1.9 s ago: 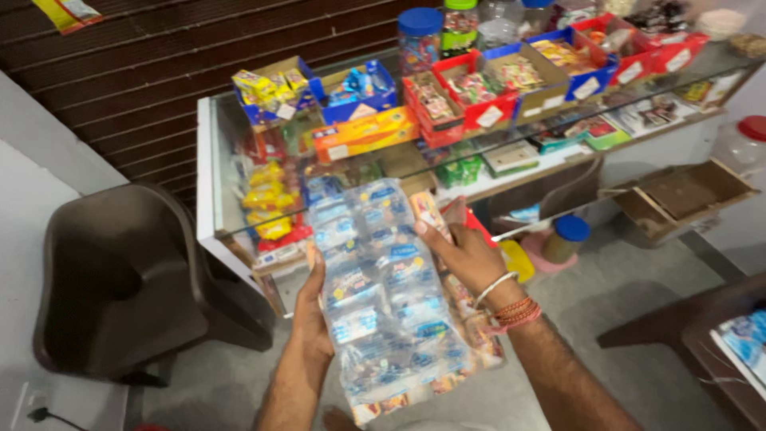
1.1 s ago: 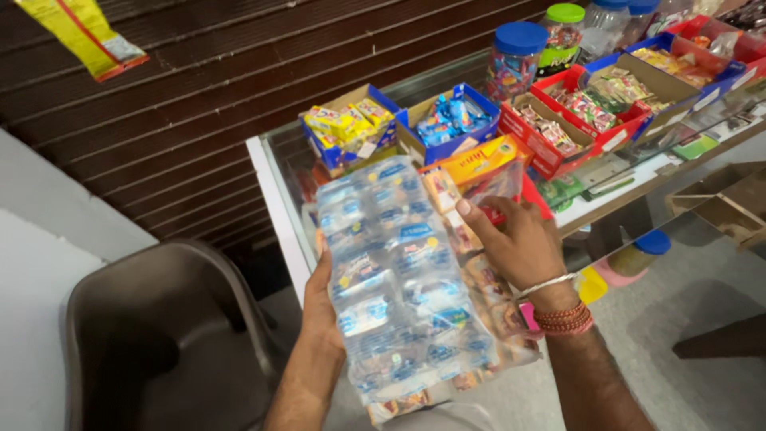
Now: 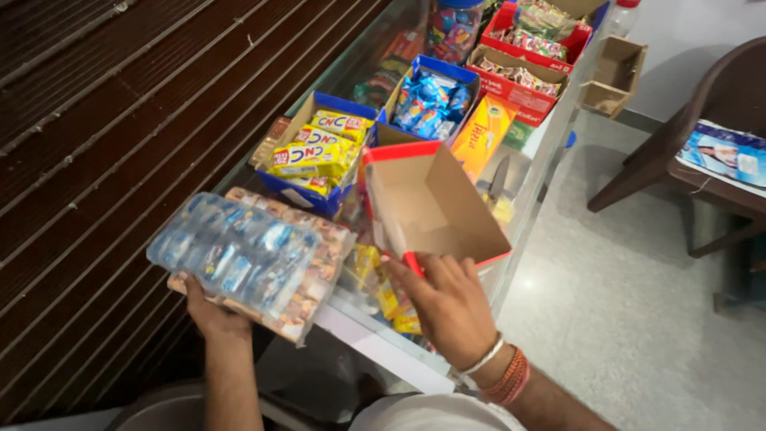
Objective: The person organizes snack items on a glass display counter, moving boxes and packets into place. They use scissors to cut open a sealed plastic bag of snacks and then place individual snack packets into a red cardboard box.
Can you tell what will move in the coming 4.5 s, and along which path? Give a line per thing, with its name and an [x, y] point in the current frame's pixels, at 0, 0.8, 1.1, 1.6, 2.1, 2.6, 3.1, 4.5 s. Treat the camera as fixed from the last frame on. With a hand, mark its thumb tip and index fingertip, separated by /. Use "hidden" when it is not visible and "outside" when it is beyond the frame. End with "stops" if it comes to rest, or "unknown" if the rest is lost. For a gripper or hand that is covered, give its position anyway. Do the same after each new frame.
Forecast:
stack of plastic-wrapped snack trays: [251, 261] [251, 254] [248, 252] [260, 236] [276, 236] [358, 239] hidden hidden
red cardboard box with white labels: [431, 210] [407, 216] [404, 214] [412, 222] [381, 216] stops
left hand: [182, 274]/[206, 249] [179, 254]/[207, 240] [180, 251]/[189, 236] [256, 239]/[213, 227] [316, 249]/[275, 237] [534, 251]/[504, 221] [544, 208]/[524, 177] outside
right hand: [416, 296]/[388, 257] [407, 290]/[399, 250] [400, 284]/[408, 243] [452, 291]/[469, 241] [559, 280]/[590, 230] [682, 279]/[719, 231] [697, 236]/[725, 187] outside

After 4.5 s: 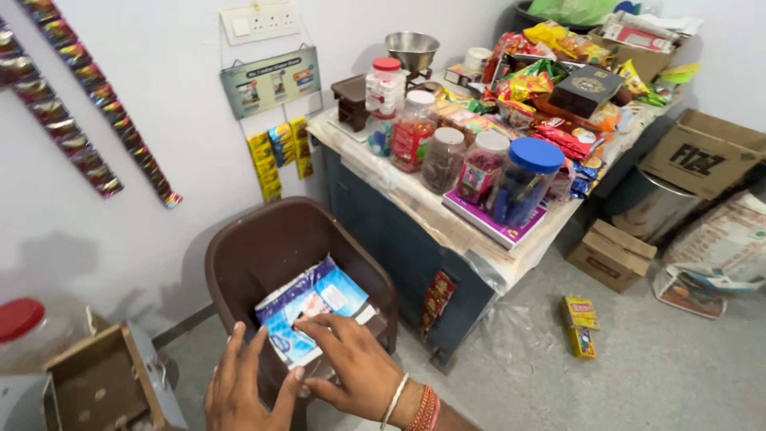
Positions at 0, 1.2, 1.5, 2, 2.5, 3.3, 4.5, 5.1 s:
left hand: [297, 377]/[259, 333] [243, 286]/[204, 249] [210, 357]/[138, 342] outside outside outside outside outside
right hand: [310, 387]/[301, 324] [250, 270]/[214, 236] [204, 344]/[147, 320] outside outside outside outside outside

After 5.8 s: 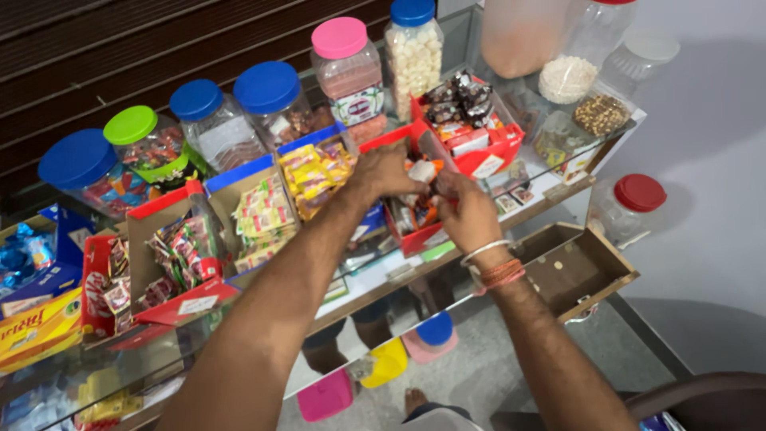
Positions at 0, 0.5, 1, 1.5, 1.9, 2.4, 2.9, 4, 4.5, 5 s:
bunch of orange and white snack packets: [421, 175] [420, 173] [423, 172] [425, 171] [422, 169] [415, 174] [412, 171] [417, 155] [359, 148] [322, 181]
left hand: [424, 190]/[407, 148] [423, 196]/[401, 145] [429, 186]/[421, 155] [431, 195]/[400, 153] [421, 200]/[411, 165] [419, 182]/[413, 182] [435, 161]/[427, 166] [429, 117]/[428, 145] [362, 108]/[373, 122] [322, 161]/[323, 162]
right hand: [438, 200]/[445, 174] [439, 198]/[438, 176] [440, 194]/[442, 173] [435, 193]/[433, 177] [432, 192]/[433, 173] [407, 166]/[432, 162] [415, 145]/[433, 136] [437, 122]/[437, 110] [363, 124]/[373, 92] [329, 181]/[343, 136]

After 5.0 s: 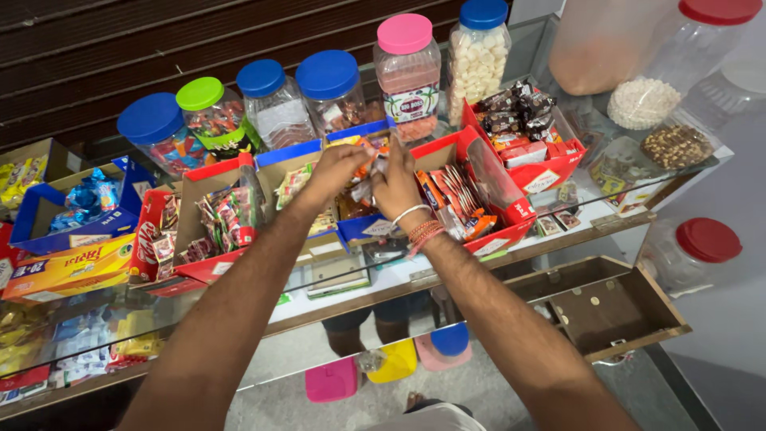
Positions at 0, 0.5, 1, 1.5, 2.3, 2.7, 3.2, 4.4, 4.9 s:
red cardboard box with clear window: [469, 198] [469, 198] [469, 198] [469, 198] [469, 198] [469, 198] [469, 198] [470, 217] [470, 262]
orange and white snack packet: hidden hidden hidden hidden [335, 111] [355, 133] [351, 137] stops
orange and white snack packet: hidden hidden hidden hidden [452, 137] [383, 135] stops
orange and white snack packet: hidden hidden hidden hidden hidden hidden [432, 185] [453, 197] [509, 163]
folded strip of red sachets: [455, 195] [455, 195] [455, 195] [455, 195] [455, 195] [455, 195] [455, 195] [455, 195] [458, 280]
left hand: [371, 151]/[372, 153] [366, 174]/[366, 158] [428, 180]/[423, 159] [451, 241]/[448, 213] [350, 113]/[322, 112] [343, 151]/[340, 119] [402, 181]/[401, 165] [444, 282]/[452, 270] [429, 310]/[439, 300]
right hand: [375, 172]/[395, 130] [403, 185]/[399, 168] [474, 219]/[478, 202] [474, 233]/[475, 214] [451, 145]/[468, 128] [381, 151]/[394, 133] [446, 207]/[437, 172] [457, 192]/[458, 185] [517, 152]/[497, 147]

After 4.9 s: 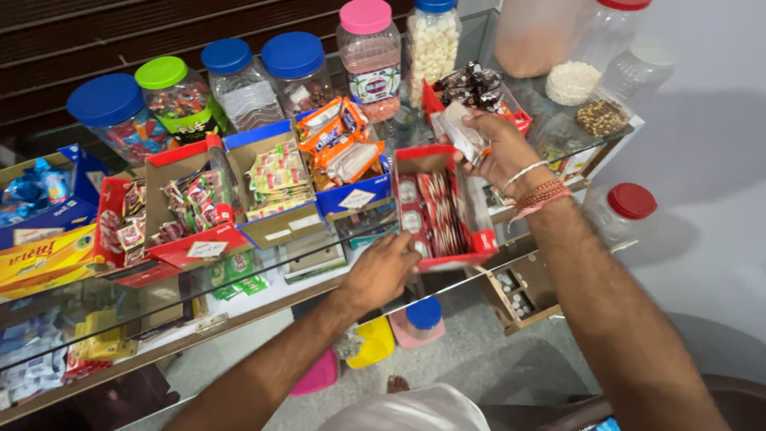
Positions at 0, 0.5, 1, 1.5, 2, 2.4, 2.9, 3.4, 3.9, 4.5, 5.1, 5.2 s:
red cardboard box with clear window: [440, 210] [366, 271] [252, 280] [205, 260] [207, 255] [208, 243] [206, 237] [212, 238] [206, 256] [218, 242] [210, 189] [209, 177]
orange and white snack packet: [464, 133] [348, 129] [330, 146] [329, 146] [329, 146] [329, 146] [329, 146] [329, 146] [329, 146] hidden hidden hidden
folded strip of red sachets: [433, 215] [338, 278] [207, 305] [160, 308] [166, 289] [168, 269] [166, 259] [167, 256] [199, 262] [202, 158] [443, 104] [440, 127]
left hand: [404, 274]/[412, 263] [317, 340]/[327, 326] [222, 377]/[229, 362] [156, 357]/[175, 339] [107, 308]/[124, 288] [97, 277]/[122, 255] [94, 261]/[118, 242] [105, 250]/[117, 231] [117, 242]/[126, 233] [116, 246]/[117, 236] [98, 242]/[113, 219] [107, 245]/[124, 224]
right hand: [471, 121]/[453, 119] [355, 144]/[345, 113] [337, 155]/[323, 126] [272, 277]/[180, 237] [256, 265]/[175, 214] [240, 252]/[198, 203] [234, 247]/[206, 206] [233, 245]/[184, 206] [251, 248]/[230, 222] [250, 178]/[247, 152] [436, 88]/[459, 81] [427, 119]/[451, 109]

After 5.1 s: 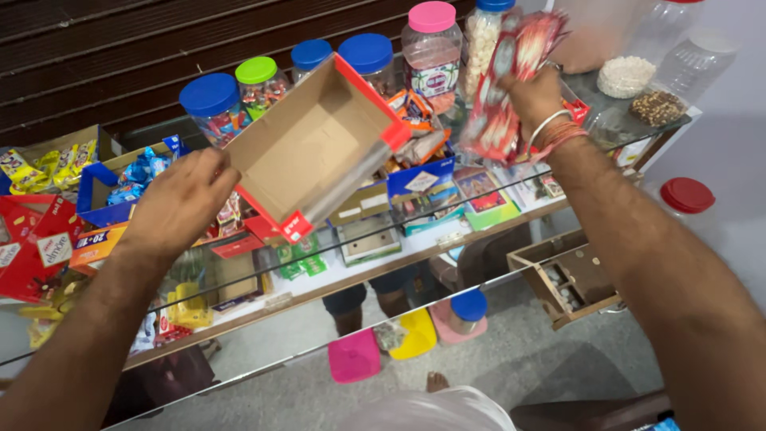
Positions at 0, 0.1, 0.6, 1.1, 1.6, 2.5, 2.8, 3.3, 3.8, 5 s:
red cardboard box with clear window: [314, 150] [315, 139] [362, 151] [157, 215] [7, 427] outside outside outside outside outside
folded strip of red sachets: [512, 86] [500, 114] [473, 155] [507, 160] stops
small red sachet: hidden hidden hidden hidden hidden outside outside outside outside [382, 337]
left hand: [215, 195]/[229, 175] [223, 197]/[238, 180] [287, 231]/[293, 219] [147, 330]/[158, 307] outside outside outside outside outside outside
right hand: [501, 76]/[522, 70] [485, 109]/[508, 100] [464, 129]/[482, 129] [321, 112]/[337, 84] [33, 306]/[60, 253] outside outside outside outside [381, 362]/[371, 357]

